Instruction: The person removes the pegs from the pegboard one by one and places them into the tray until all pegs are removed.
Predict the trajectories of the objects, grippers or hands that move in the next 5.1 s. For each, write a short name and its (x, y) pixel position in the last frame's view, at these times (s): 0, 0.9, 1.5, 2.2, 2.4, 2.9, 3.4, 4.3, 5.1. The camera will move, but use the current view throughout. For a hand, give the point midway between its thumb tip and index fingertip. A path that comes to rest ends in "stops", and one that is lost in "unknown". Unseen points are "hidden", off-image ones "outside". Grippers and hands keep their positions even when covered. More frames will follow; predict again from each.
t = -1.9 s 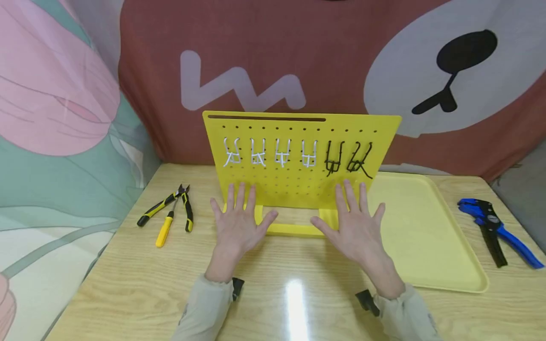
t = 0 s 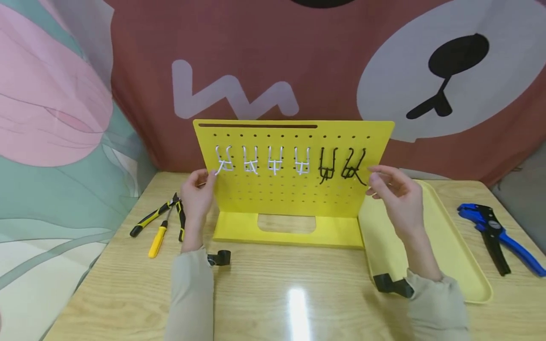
black wire peg hook: (352, 167) (350, 166) (364, 174) (397, 189) (391, 193) (377, 199) (375, 205) stops
right hand: (374, 173) (360, 183) (385, 179) (421, 187) (412, 190) (394, 189) (388, 190) (389, 187) (372, 197)

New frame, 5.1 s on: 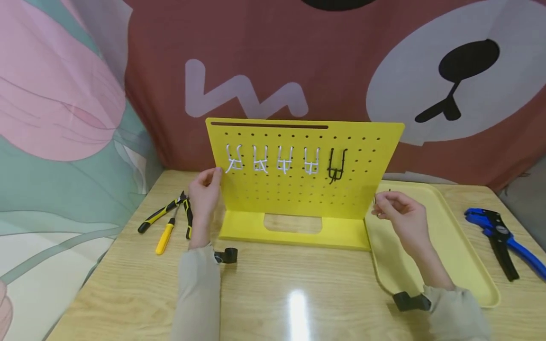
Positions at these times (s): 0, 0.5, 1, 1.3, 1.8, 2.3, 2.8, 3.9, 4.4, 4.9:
black wire peg hook: (336, 168) (336, 168) (336, 168) (336, 168) (337, 167) (335, 168) (329, 178) (380, 202) (419, 196) (405, 201)
right hand: (381, 198) (359, 194) (343, 191) (335, 182) (329, 184) (332, 183) (346, 179) (401, 199) (440, 188) (420, 191)

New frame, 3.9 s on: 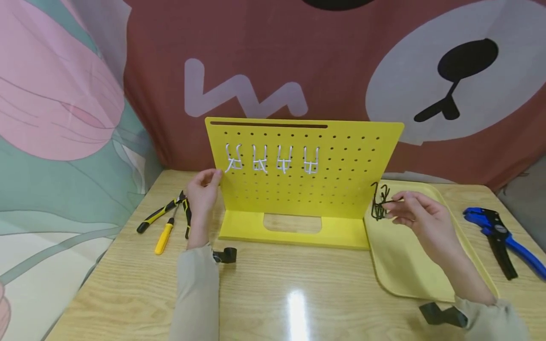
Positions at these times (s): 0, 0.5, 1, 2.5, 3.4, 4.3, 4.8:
black wire peg hook: (380, 202) (418, 195) (404, 200) (396, 207) stops
right hand: (401, 198) (439, 188) (419, 190) (403, 183) (326, 178) (308, 172) (307, 172)

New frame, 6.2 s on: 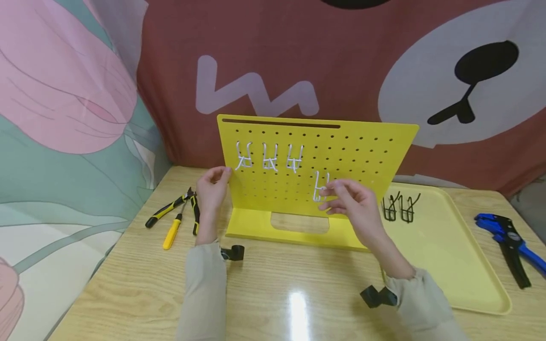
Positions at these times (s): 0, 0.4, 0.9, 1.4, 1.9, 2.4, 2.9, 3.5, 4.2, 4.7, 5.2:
white wire peg hook: (322, 188) (343, 199) (380, 208) (431, 202) (445, 204) (434, 211) (429, 215) stops
right hand: (332, 186) (356, 197) (399, 202) (451, 194) (463, 194) (449, 200) (442, 205) (439, 204) (428, 187) (392, 174) (339, 177)

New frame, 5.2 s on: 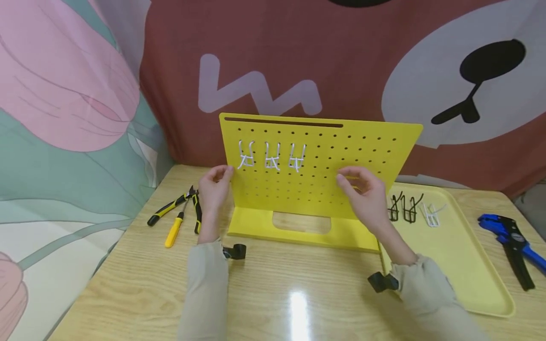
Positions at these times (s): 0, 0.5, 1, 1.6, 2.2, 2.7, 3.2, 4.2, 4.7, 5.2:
white wire peg hook: (297, 159) (297, 159) (297, 158) (297, 158) (305, 161) (322, 188) (358, 210) (397, 234) (396, 237) (392, 238)
right hand: (341, 176) (301, 171) (294, 168) (296, 170) (307, 171) (332, 188) (372, 205) (407, 225) (403, 229) (402, 224)

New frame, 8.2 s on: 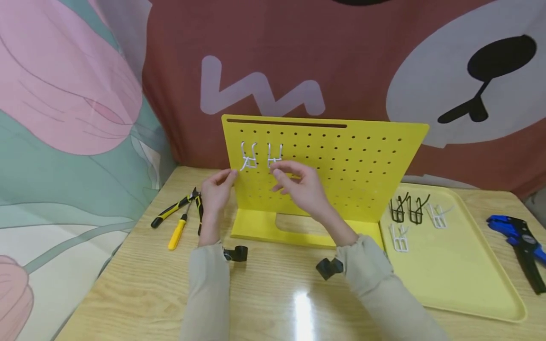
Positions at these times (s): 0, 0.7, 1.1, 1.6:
white wire peg hook: (275, 158) (272, 159) (282, 167) (315, 181)
right hand: (274, 170) (272, 173) (283, 179) (316, 194)

